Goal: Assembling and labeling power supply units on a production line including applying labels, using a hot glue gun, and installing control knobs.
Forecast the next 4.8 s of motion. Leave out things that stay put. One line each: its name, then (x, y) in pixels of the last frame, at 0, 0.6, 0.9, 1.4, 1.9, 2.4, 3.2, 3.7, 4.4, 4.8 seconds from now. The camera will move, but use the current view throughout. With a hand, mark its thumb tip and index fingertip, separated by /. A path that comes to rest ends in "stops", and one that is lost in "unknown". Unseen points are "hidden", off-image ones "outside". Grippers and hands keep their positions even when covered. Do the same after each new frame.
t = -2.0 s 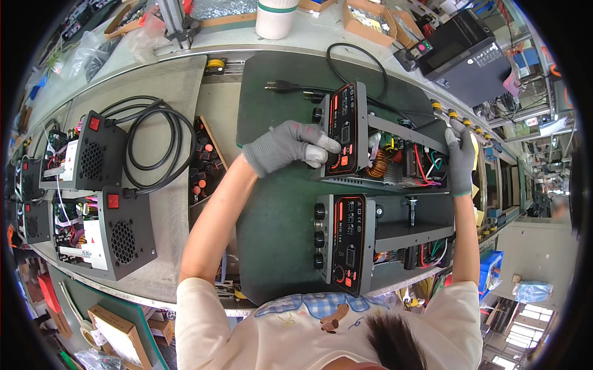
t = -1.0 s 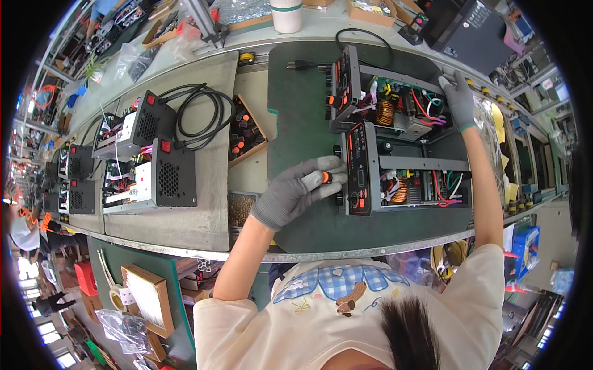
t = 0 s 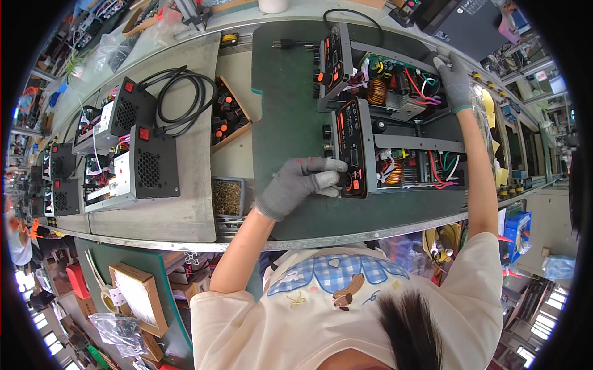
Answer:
long white strip of barcode labels: hidden hidden hidden hidden hidden (441, 81) (441, 81) (502, 121) (517, 124) (520, 127)
left hand: (335, 174)/(342, 166) (337, 178)/(341, 169) (332, 178)/(337, 168) (334, 178)/(341, 169) (339, 182)/(345, 171) (267, 176)/(275, 156) (198, 88)/(196, 86) (455, 104)/(448, 104) (472, 111)/(472, 92) (468, 115)/(467, 90)
right hand: (436, 59)/(439, 50) (436, 58)/(438, 50) (436, 60)/(439, 50) (436, 59)/(438, 50) (437, 59)/(440, 52) (395, 52)/(402, 43) (445, 94)/(443, 90) (488, 129)/(486, 126) (484, 172)/(486, 169) (485, 108)/(482, 101)

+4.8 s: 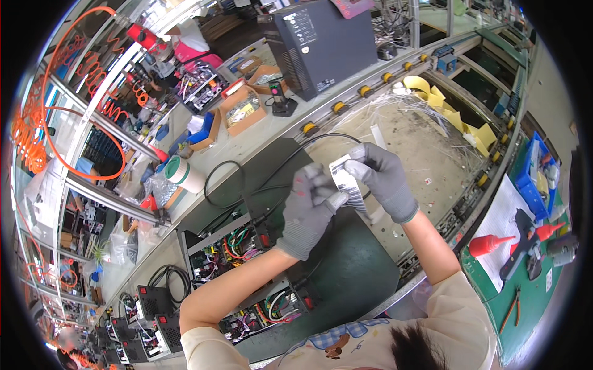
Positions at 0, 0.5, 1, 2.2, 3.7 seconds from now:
long white strip of barcode labels: (350, 187) (289, 182) (283, 183) (266, 208) (325, 216)
left hand: (340, 194)/(325, 168) (270, 176)/(273, 174) (233, 196)/(226, 182) (236, 211)/(239, 205) (290, 293)/(271, 263)
right hand: (349, 167)/(345, 160) (277, 170)/(270, 166) (265, 177)/(264, 178) (249, 205)/(252, 207) (291, 262)/(292, 261)

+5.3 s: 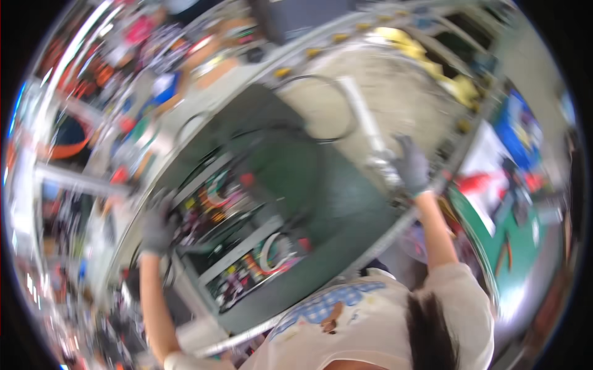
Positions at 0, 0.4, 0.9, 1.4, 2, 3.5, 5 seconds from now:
open gray power supply unit: (211, 196) (205, 184) (203, 188) (216, 189) stops
orange and black control knob: hidden hidden hidden hidden hidden (156, 254) (184, 233)
red squeeze bottle with nozzle: (474, 183) (480, 183) (226, 73) (128, 188) (130, 189) (164, 161) (139, 224)
left hand: (170, 218)/(170, 194) (167, 198)/(162, 188) (193, 229)/(195, 220) (201, 227)/(202, 217) (201, 227)/(199, 218) (243, 192)/(231, 166) (200, 235)/(182, 227)
right hand: (397, 158)/(399, 145) (464, 185)/(493, 179) (239, 69)/(238, 42) (126, 197)/(115, 176) (128, 195)/(115, 176) (165, 161)/(146, 144) (144, 225)/(125, 219)

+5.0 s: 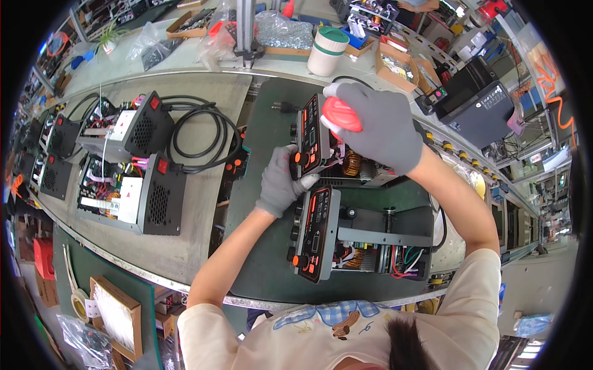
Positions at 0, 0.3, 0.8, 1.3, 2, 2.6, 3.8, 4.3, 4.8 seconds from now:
open gray power supply unit: (350, 155) (359, 136) (363, 136) (362, 126) (376, 113) (374, 114) (373, 110) (371, 111) (368, 142)
orange and black control knob: (298, 157) (296, 127) (297, 122) (298, 111) (301, 103) (302, 104) (303, 105) (302, 106) (301, 129)
red squeeze bottle with nozzle: (341, 116) (416, 122) (371, 120) (387, 109) (352, 141) (371, 137) (392, 130) (388, 133) (406, 126)
left hand: (319, 177)/(294, 148) (318, 145)/(298, 117) (317, 139)/(301, 112) (314, 123)/(302, 104) (311, 111)/(304, 101) (313, 111)/(305, 101) (317, 114)/(305, 101) (314, 112)/(302, 100) (315, 145)/(300, 117)
right hand: (336, 122)/(334, 92) (410, 117)/(424, 90) (362, 120)/(370, 98) (378, 111)/(391, 88) (354, 152)/(353, 125) (363, 146)/(374, 116) (383, 138)/(407, 109) (377, 144)/(400, 112) (405, 131)/(423, 106)

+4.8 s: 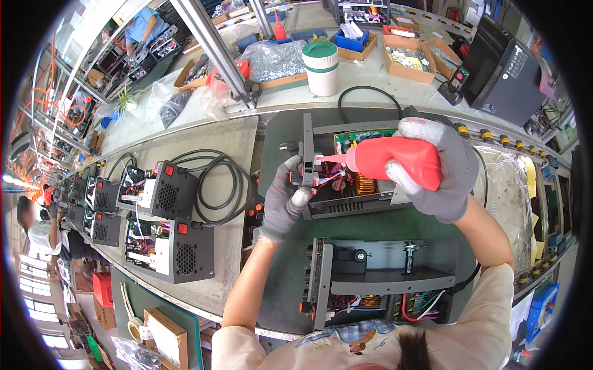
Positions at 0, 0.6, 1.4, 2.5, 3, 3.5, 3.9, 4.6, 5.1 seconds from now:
open gray power supply unit: (361, 180) (356, 177) (362, 144) (369, 172) (379, 186) stops
open gray power supply unit: (380, 281) (380, 281) (380, 281) (380, 281) (396, 286) (386, 315) (386, 317) (392, 278) (392, 282)
orange and black control knob: (293, 177) (293, 181) (288, 154) (297, 189) (306, 186) stops
red squeeze bottle with nozzle: (391, 160) (383, 152) (357, 179) (484, 219) (483, 256) (410, 318) (390, 305) (491, 344) (468, 331)
left hand: (315, 187)/(299, 157) (314, 191)/(299, 161) (301, 159)/(296, 145) (315, 200)/(300, 169) (354, 312)/(323, 264) (335, 351)/(309, 328) (336, 353)/(309, 332) (348, 288)/(320, 245) (348, 292)/(322, 246)
right hand: (395, 163)/(406, 127) (378, 157)/(384, 120) (365, 186)/(355, 164) (513, 220)/(515, 172) (508, 261)/(501, 234) (402, 320)/(418, 289) (376, 307)/(390, 280) (496, 352)/(525, 334) (463, 325)/(489, 319)

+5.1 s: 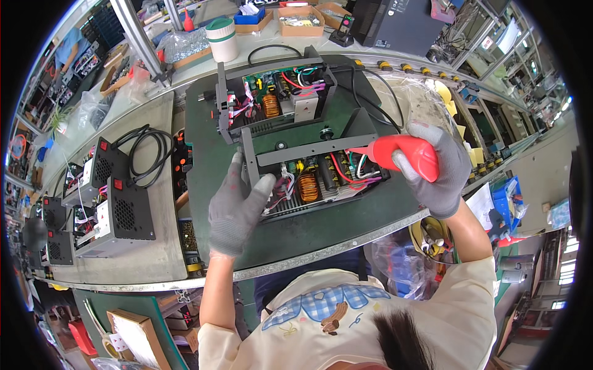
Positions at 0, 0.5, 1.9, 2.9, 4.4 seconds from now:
open gray power supply unit: (313, 171) (308, 173) (298, 173) (305, 165) (300, 140)
orange and black control knob: hidden (242, 206) (243, 201) (229, 165) (225, 152)
red squeeze bottle with nozzle: (403, 154) (380, 137) (281, 171) (297, 162) (307, 161)
left hand: (269, 180)/(236, 153) (268, 220)/(245, 192) (272, 211)/(243, 185) (250, 174)/(234, 157) (242, 158)/(234, 148)
right hand: (395, 156)/(411, 126) (373, 128)/(385, 93) (278, 177)/(257, 146) (292, 168)/(285, 143) (300, 166)/(311, 133)

